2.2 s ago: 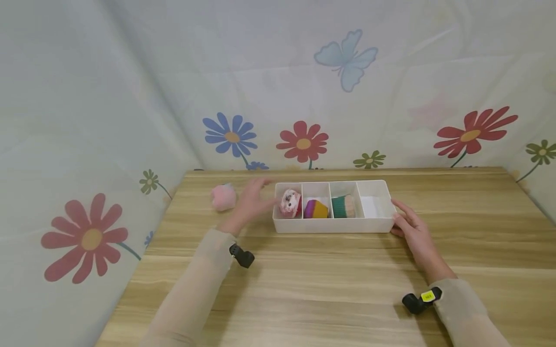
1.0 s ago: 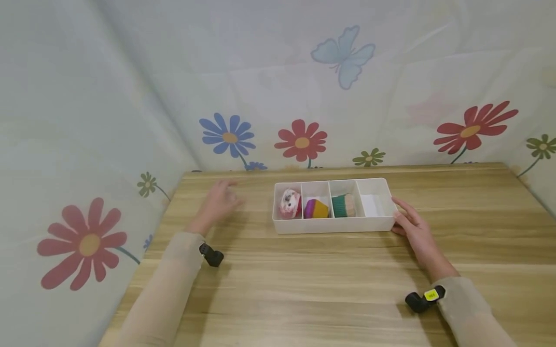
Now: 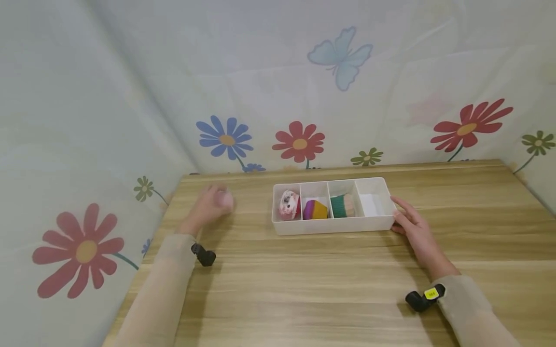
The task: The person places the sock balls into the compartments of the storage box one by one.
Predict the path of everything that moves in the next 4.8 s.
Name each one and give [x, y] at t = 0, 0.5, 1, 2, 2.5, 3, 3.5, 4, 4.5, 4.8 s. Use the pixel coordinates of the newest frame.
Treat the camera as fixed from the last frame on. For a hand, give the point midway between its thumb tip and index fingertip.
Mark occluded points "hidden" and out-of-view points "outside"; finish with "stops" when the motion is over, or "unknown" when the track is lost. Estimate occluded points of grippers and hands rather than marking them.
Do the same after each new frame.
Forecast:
pink sock ball: [222, 200] [224, 202] [224, 202] [226, 199] [233, 196] [240, 193] [249, 190] [258, 189] [266, 187] [271, 187]
left hand: [225, 197] [225, 201] [225, 202] [227, 197] [232, 194] [240, 192] [248, 189] [256, 187] [263, 185] [269, 185]

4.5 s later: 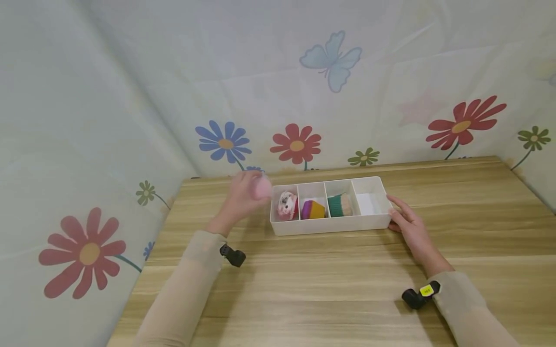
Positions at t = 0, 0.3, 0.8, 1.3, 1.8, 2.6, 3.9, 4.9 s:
pink sock ball: [261, 187] [266, 187] [277, 186] [286, 185] [296, 185] [322, 186] [360, 189] [377, 192]
left hand: [261, 186] [266, 186] [277, 185] [286, 185] [296, 185] [322, 185] [358, 189] [374, 192]

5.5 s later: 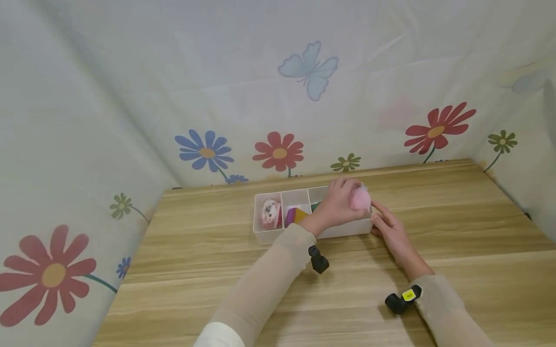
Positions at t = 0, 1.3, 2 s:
pink sock ball: [360, 198] [354, 210] [354, 210]
left hand: [356, 198] [339, 195] [319, 198]

